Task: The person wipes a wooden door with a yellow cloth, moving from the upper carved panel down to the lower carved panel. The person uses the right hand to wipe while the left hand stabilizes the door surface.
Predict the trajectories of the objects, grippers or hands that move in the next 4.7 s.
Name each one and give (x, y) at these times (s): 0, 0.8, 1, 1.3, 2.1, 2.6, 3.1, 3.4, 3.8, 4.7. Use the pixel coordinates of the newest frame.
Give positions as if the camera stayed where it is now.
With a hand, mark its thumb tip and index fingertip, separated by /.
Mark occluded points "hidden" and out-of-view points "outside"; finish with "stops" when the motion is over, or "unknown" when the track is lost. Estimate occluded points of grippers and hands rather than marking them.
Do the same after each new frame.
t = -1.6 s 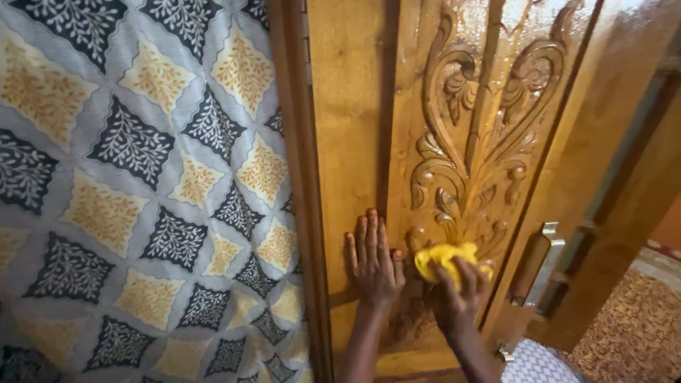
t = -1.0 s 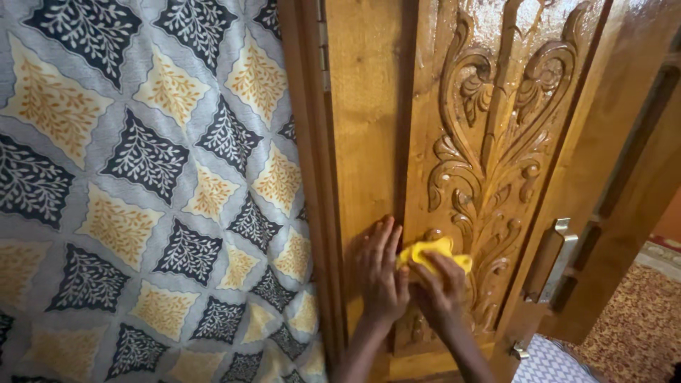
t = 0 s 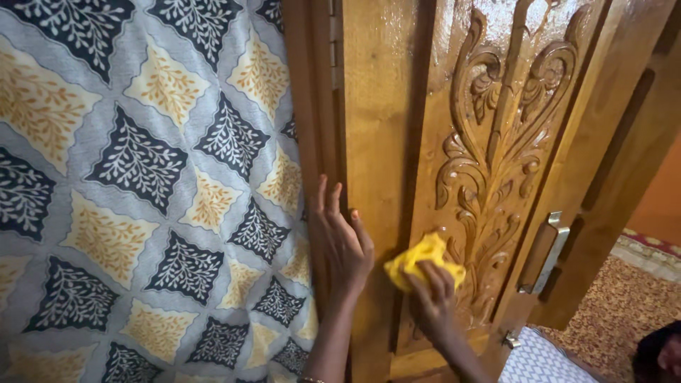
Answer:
yellow cloth: (424, 265) (396, 101) (392, 99) (392, 197) (404, 351) (462, 242) (476, 332) (513, 256) (527, 240) (558, 243)
left hand: (353, 208)/(333, 183) (342, 224)/(320, 188) (336, 225)/(316, 190) (341, 231)/(321, 198) (405, 252)/(394, 216) (418, 236)/(396, 208) (421, 227)/(392, 203) (426, 234)/(405, 209) (445, 243)/(442, 216) (449, 238)/(444, 210)
right hand: (414, 286)/(409, 271) (384, 129)/(382, 113) (385, 117)/(372, 99) (387, 225)/(380, 203) (399, 367)/(395, 357) (448, 261)/(452, 244) (467, 344)/(463, 332) (501, 269)/(505, 259) (522, 260)/(514, 246) (550, 260)/(549, 248)

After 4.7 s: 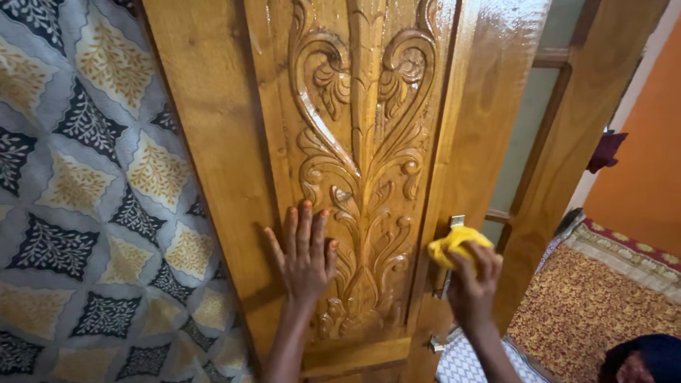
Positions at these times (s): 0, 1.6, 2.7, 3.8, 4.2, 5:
yellow cloth: (462, 248) (476, 180) outside hidden hidden (502, 208)
left hand: (331, 240)/(322, 212) (327, 242)/(319, 213) (425, 174)/(422, 152) (436, 155)/(431, 113) (438, 152)/(433, 108) (438, 145)/(438, 102)
right hand: (455, 265)/(451, 253) (464, 195)/(453, 179) outside outside unknown

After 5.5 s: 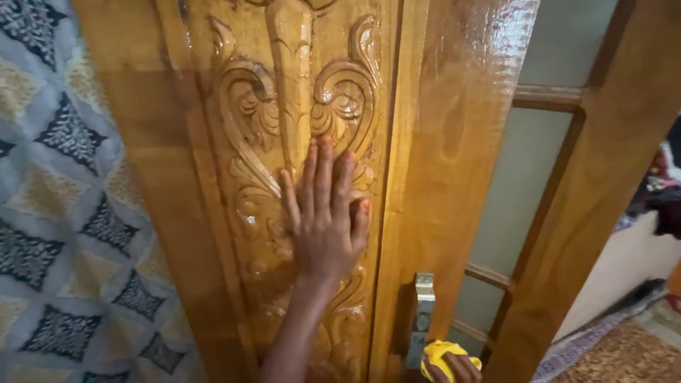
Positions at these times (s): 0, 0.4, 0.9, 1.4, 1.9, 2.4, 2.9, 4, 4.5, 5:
yellow cloth: (449, 360) (463, 289) (440, 346) outside (372, 341) (379, 336) (305, 376) outside outside outside
left hand: (364, 196)/(346, 154) (361, 233)/(340, 196) (304, 280)/(283, 247) (293, 288)/(289, 255) (292, 288)/(289, 256) (294, 288)/(290, 257) (289, 289)/(284, 256) (255, 334)/(237, 304) stops
right hand: (427, 351)/(432, 346) (442, 312)/(441, 294) (425, 356)/(425, 345) outside (366, 354)/(374, 341) (373, 351)/(365, 333) outside/(312, 373) outside outside outside

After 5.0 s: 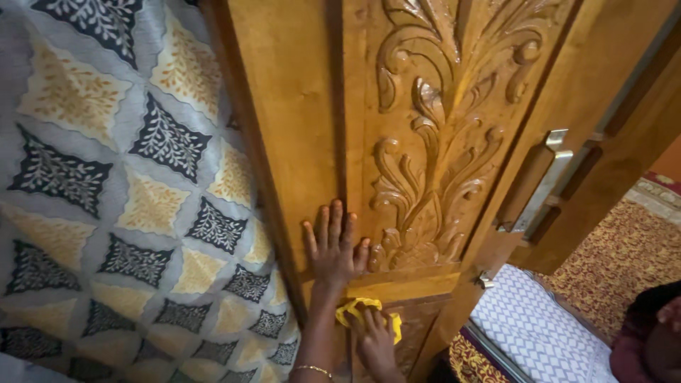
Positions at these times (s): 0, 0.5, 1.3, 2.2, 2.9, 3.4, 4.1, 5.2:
yellow cloth: (367, 317) (470, 293) (471, 302) (463, 284) (432, 351) (474, 275) (436, 338) (453, 270)
left hand: (366, 238)/(350, 213) (365, 250)/(353, 228) (363, 267)/(349, 250) (412, 299)/(417, 284) (426, 272)/(428, 257) (424, 284)/(427, 268) (419, 283)/(428, 272) (366, 306)/(358, 292)
right hand: (361, 334)/(350, 310) (465, 310)/(461, 291) (464, 316)/(464, 303) (458, 288)/(465, 287) (428, 338)/(435, 335) (456, 278)/(466, 276) (426, 341)/(432, 336) (444, 275)/(450, 271)

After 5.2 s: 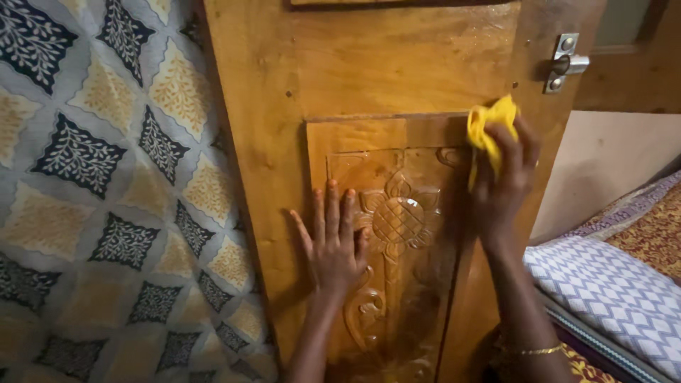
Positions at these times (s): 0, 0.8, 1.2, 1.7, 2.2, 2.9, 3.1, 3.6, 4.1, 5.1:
yellow cloth: (495, 132) (462, 288) (468, 125) (367, 139) (380, 138) (357, 279) (369, 269) (367, 231) (417, 222) (429, 178)
left hand: (364, 227)/(349, 193) (348, 220)/(314, 189) (337, 221)/(305, 188) (326, 218)/(305, 188) (326, 221)/(304, 190) (305, 228)/(305, 199) (309, 232)/(309, 201) (311, 233)/(310, 202) (307, 230)/(305, 205) (309, 224)/(300, 200)
right hand: (481, 151)/(491, 131) (448, 304)/(461, 290) (439, 146)/(446, 110) (351, 172)/(342, 141) (373, 179)/(358, 135) (350, 302)/(336, 284) (356, 286)/(346, 272) (355, 248)/(341, 232) (397, 239)/(392, 223) (398, 197)/(402, 174)

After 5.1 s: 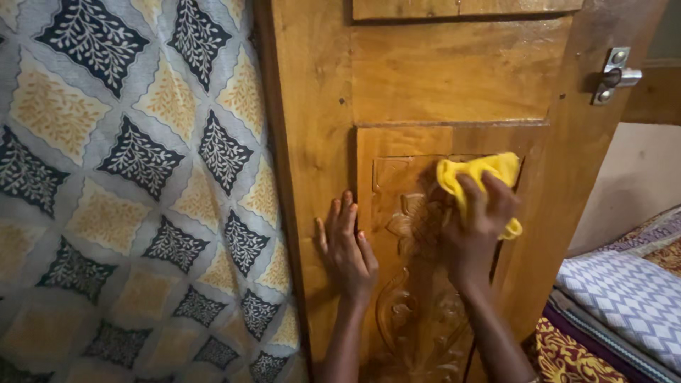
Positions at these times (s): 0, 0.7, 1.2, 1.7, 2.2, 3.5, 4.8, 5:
yellow cloth: (481, 186) (510, 207) (485, 293) (487, 228) (449, 308) (416, 316) (478, 326) (488, 288)
left hand: (359, 228)/(352, 204) (359, 232)/(350, 208) (358, 233)/(350, 209) (357, 233)/(350, 209) (362, 238)/(353, 213) (364, 256)/(350, 229) (363, 258)/(350, 234) (362, 259)/(348, 235)
right hand: (447, 205)/(454, 182) (483, 213)/(487, 193) (469, 307)/(468, 285) (459, 254)/(465, 233) (432, 329)/(428, 308) (408, 340)/(396, 322) (464, 338)/(461, 324) (470, 294)/(475, 283)

